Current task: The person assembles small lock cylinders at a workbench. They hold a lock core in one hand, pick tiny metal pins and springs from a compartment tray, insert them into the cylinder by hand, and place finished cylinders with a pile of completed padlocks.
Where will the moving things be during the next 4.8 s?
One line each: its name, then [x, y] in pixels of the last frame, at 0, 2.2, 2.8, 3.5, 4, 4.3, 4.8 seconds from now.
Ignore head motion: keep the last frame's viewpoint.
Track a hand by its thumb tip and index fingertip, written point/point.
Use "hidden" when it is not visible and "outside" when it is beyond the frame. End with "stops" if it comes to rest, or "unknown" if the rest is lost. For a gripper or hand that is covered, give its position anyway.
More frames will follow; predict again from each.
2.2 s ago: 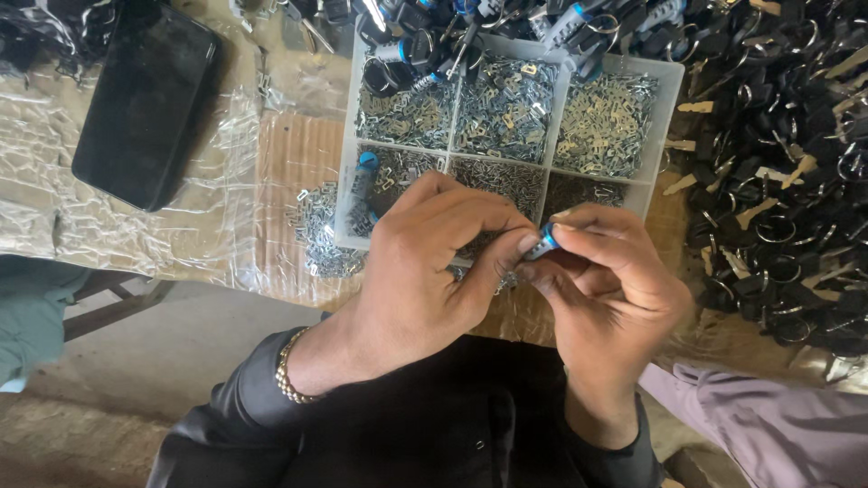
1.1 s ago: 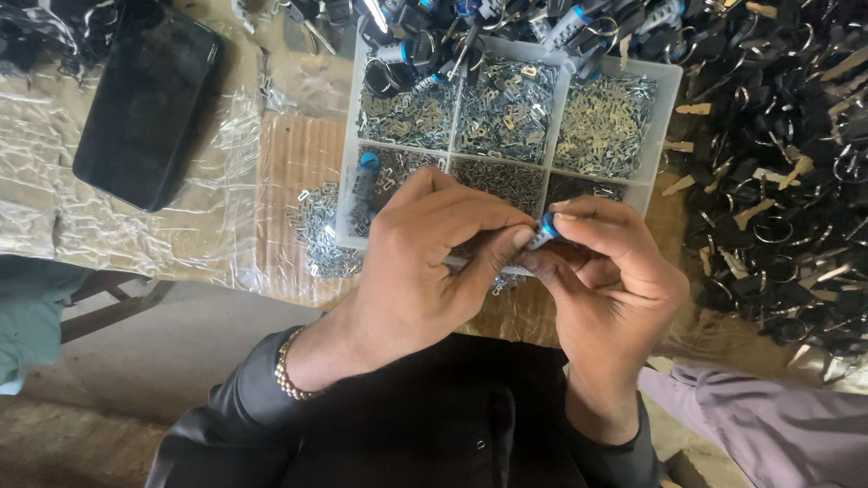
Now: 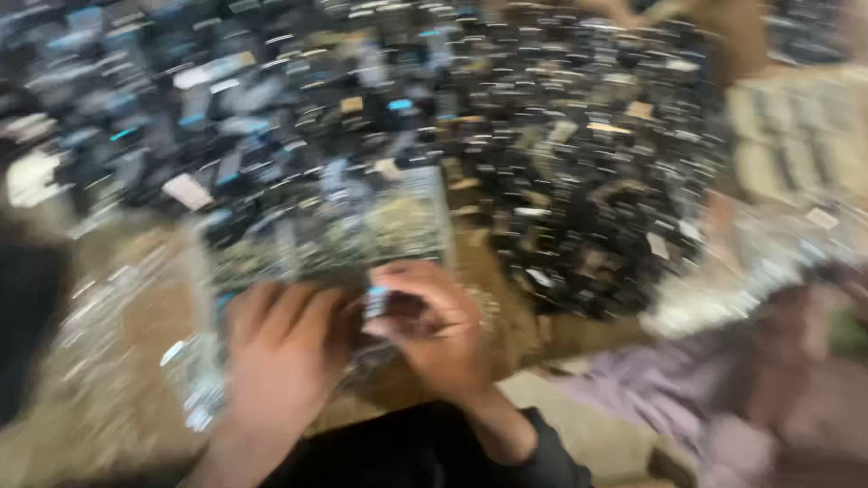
grey lock core with blue cap: [376, 302] [498, 431] [595, 378] [489, 432] [397, 470] [411, 445] [427, 438]
left hand: [347, 314]/[342, 296] [450, 248]/[462, 229] [474, 399]/[484, 375] [324, 444]/[334, 421] [292, 441]/[264, 397] [277, 455]/[280, 442] [280, 469]/[279, 462]
right hand: [373, 322]/[383, 283] [492, 459]/[510, 428] [564, 393]/[599, 368] [507, 442]/[486, 416] outside/[395, 454] [412, 476]/[415, 433] [424, 464]/[431, 416]

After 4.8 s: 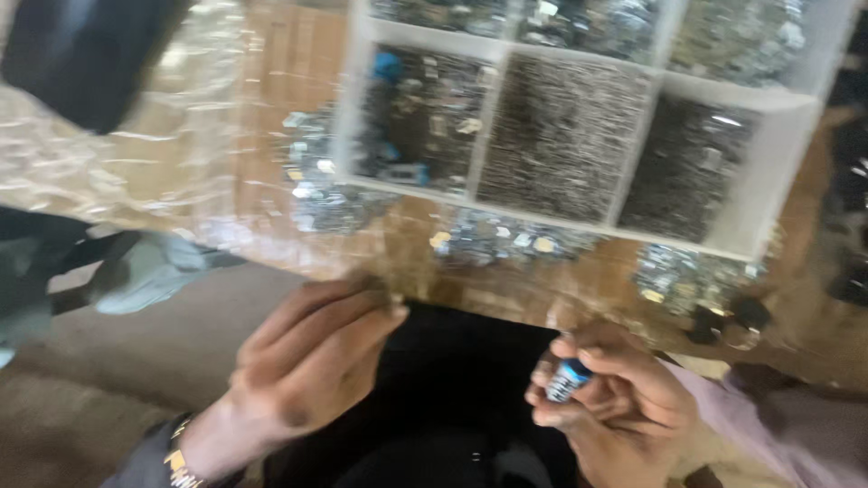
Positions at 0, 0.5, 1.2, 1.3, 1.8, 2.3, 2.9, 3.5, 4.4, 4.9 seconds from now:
grey lock core with blue cap: [567, 381] [588, 392] [645, 415] [650, 428] [598, 398] [510, 420] [525, 368] [541, 374] [564, 383] [645, 439]
left hand: [381, 326]/[385, 320] [556, 405]/[566, 399] [612, 332]/[645, 281] [622, 337]/[644, 295] [496, 331]/[509, 328] [504, 415]/[519, 381] [489, 384]/[494, 367] [370, 426]/[385, 404] [524, 433]/[569, 408] [557, 357]/[597, 329]
right hand: [547, 408]/[587, 358] [578, 415]/[601, 370] [628, 437]/[685, 404] [619, 440]/[666, 408] [586, 411]/[624, 362] [506, 453]/[527, 416] [509, 401]/[540, 355] [423, 440]/[424, 388] [548, 410]/[570, 369] [620, 470]/[664, 418]

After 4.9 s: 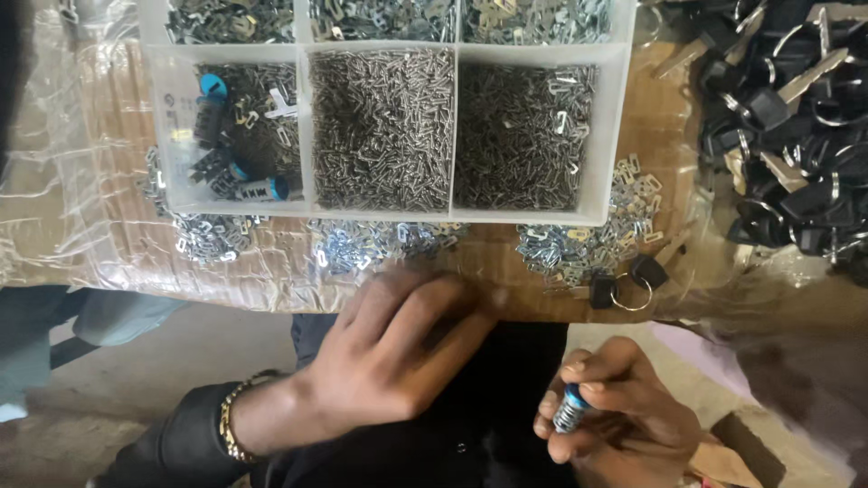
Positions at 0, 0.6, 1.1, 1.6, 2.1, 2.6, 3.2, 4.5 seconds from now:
grey lock core with blue cap: [570, 409] [474, 363] [416, 377] [510, 396] [487, 376] [459, 415] [484, 370] hidden
pair of black-headed keys on a ring: [625, 285] [625, 285] [625, 285] [625, 285] [625, 285] [625, 285] [396, 367] hidden
left hand: [464, 342]/[490, 310] [415, 403]/[432, 394] [355, 423]/[367, 404] [398, 319]/[417, 294] [384, 367]/[371, 349] [437, 440]/[452, 393] [424, 384]/[395, 359] [137, 127]/[134, 85]
right hand: [552, 442]/[581, 387] [477, 388]/[497, 344] [438, 403]/[445, 363] [497, 425]/[521, 374] [473, 410]/[501, 353] [485, 430]/[489, 384] [504, 381]/[508, 342] [503, 314]/[519, 241]

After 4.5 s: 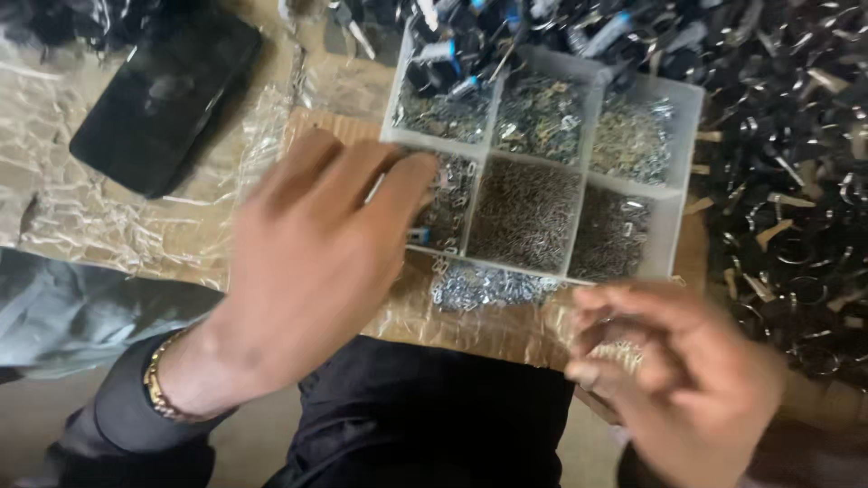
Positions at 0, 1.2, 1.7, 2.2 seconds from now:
left hand: [401, 185]/[417, 163] [544, 231]/[536, 209] [555, 239]/[545, 213] [568, 223]/[567, 206]
right hand: [586, 361]/[614, 305] [580, 242]/[602, 187] [581, 232]/[613, 182] [581, 244]/[609, 208]

